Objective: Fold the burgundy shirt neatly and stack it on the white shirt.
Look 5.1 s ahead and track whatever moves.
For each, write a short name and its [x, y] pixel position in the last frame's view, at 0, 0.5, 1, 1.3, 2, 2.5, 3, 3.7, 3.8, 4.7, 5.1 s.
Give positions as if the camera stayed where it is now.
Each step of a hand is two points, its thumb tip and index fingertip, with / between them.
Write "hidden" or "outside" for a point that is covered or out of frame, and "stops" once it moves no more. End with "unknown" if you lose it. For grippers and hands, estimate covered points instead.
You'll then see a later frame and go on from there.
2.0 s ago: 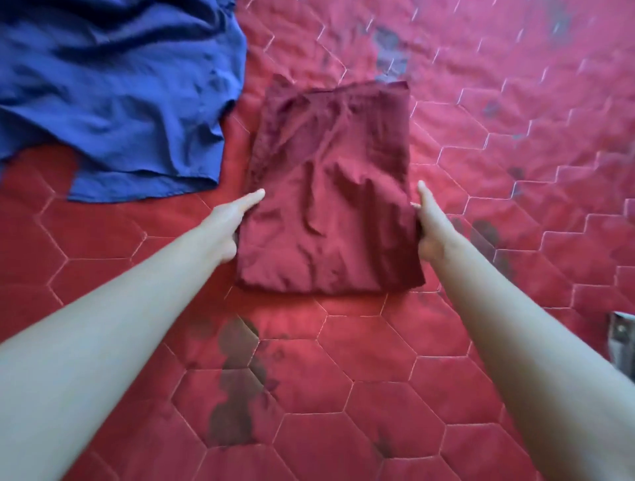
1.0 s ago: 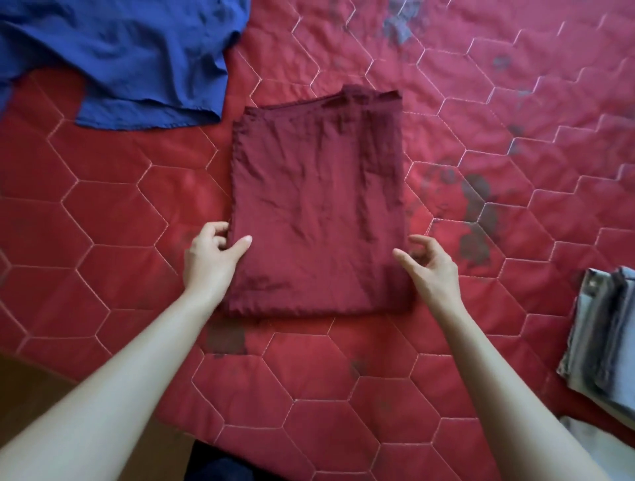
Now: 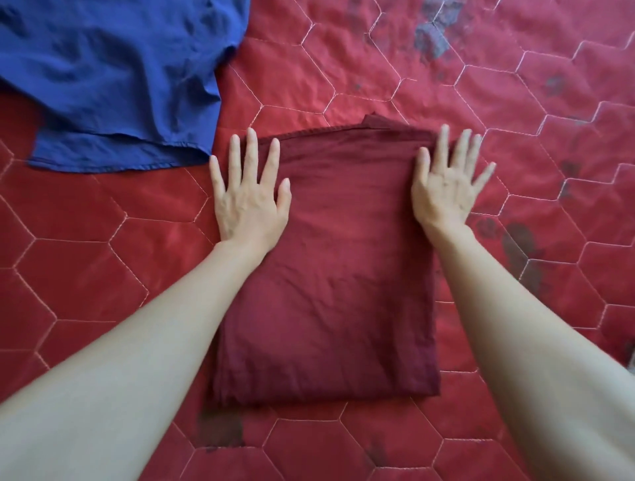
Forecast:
burgundy shirt: [332, 263] [332, 263] [332, 263] [332, 263] [331, 299] [330, 333] [323, 272] [318, 267] stops
left hand: [283, 183]/[272, 144] [258, 319]/[252, 277] [310, 367]/[306, 325] [262, 404]/[254, 346] unknown
right hand: [425, 154]/[448, 129] [390, 296]/[406, 264] [348, 356]/[356, 321] [378, 403]/[400, 350] unknown

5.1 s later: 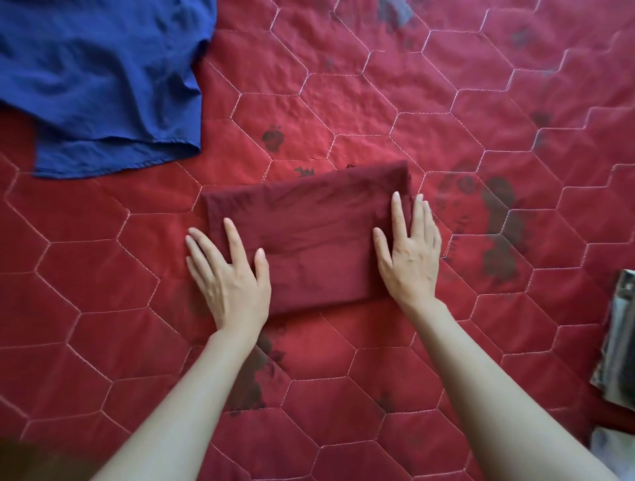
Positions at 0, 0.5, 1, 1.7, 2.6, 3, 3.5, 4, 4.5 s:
burgundy shirt: [316, 240] [313, 244] [335, 265] outside outside outside outside outside outside
left hand: [256, 253]/[226, 223] [246, 244]/[228, 216] [268, 242]/[258, 211] outside outside outside outside/[632, 473] outside outside
right hand: [380, 229]/[398, 196] [376, 228]/[392, 195] [413, 259]/[441, 223] outside outside outside outside outside outside

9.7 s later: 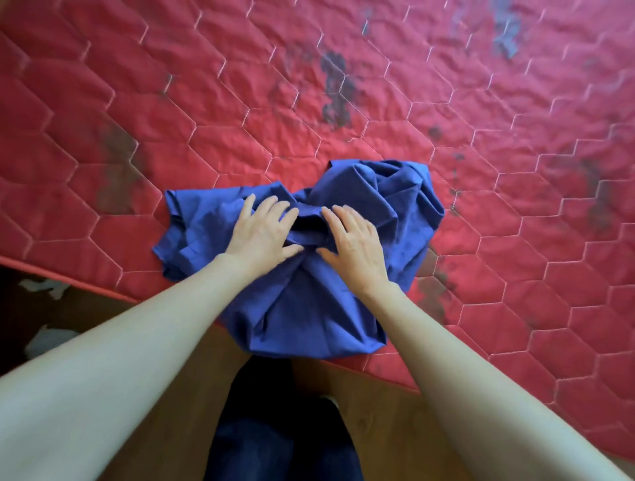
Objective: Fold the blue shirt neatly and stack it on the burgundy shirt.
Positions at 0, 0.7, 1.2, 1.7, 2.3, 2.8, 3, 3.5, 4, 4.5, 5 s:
blue button-up shirt: [303, 263] outside hidden hidden hidden hidden hidden hidden hidden hidden hidden
left hand: [300, 243]/[292, 205] outside unknown

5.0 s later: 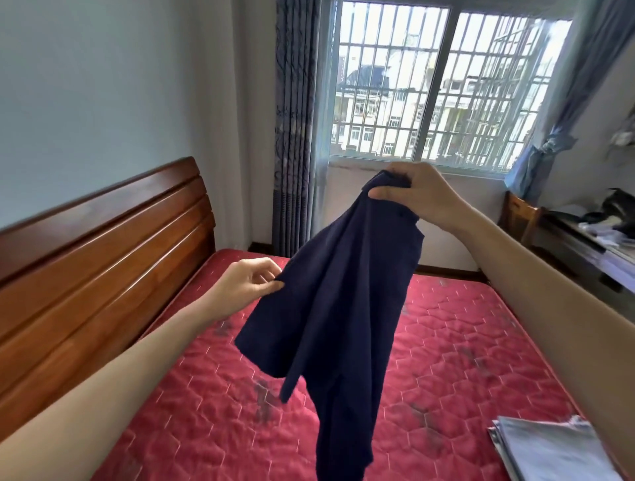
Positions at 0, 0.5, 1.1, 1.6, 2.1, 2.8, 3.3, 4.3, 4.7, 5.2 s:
blue button-up shirt: [337, 312] [345, 306] [357, 329] [339, 340] [358, 404] outside outside outside outside outside
left hand: [283, 286]/[284, 281] [291, 301]/[299, 297] [329, 311]/[326, 307] [280, 299]/[278, 298] [281, 377]/[283, 374] outside [495, 452]/[482, 452] outside/[430, 455] [487, 474]/[422, 407] [350, 477]/[358, 449]
right hand: [366, 192]/[381, 193] [369, 185]/[383, 188] [369, 199]/[383, 198] [390, 237]/[406, 242] [422, 255]/[433, 259] [589, 319]/[602, 305] outside [517, 271]/[543, 266] [540, 284]/[554, 280] [555, 287]/[577, 290]

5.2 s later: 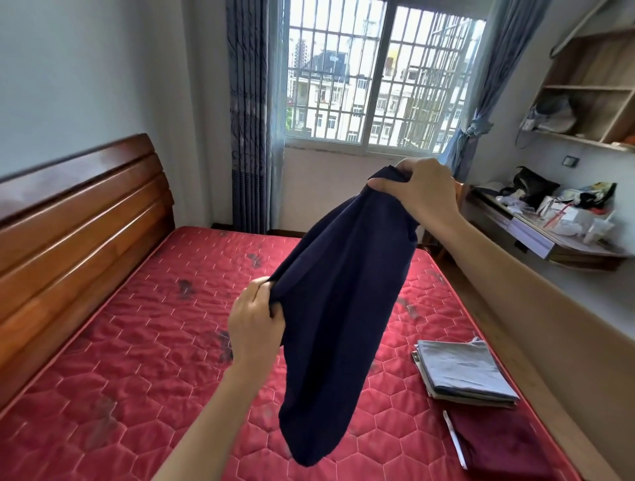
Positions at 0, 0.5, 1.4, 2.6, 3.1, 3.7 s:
blue button-up shirt: [337, 307] [351, 294] [373, 344] [283, 334] [284, 345] [284, 345]
left hand: [271, 309]/[274, 290] [255, 263]/[257, 258] [238, 309]/[247, 297] [243, 311]/[239, 306] [267, 328]/[260, 320] [279, 335]/[277, 325]
right hand: [369, 176]/[387, 182] [390, 162]/[403, 168] [408, 214]/[410, 213] [293, 286]/[299, 284] [286, 300]/[291, 292] [280, 331]/[281, 322]

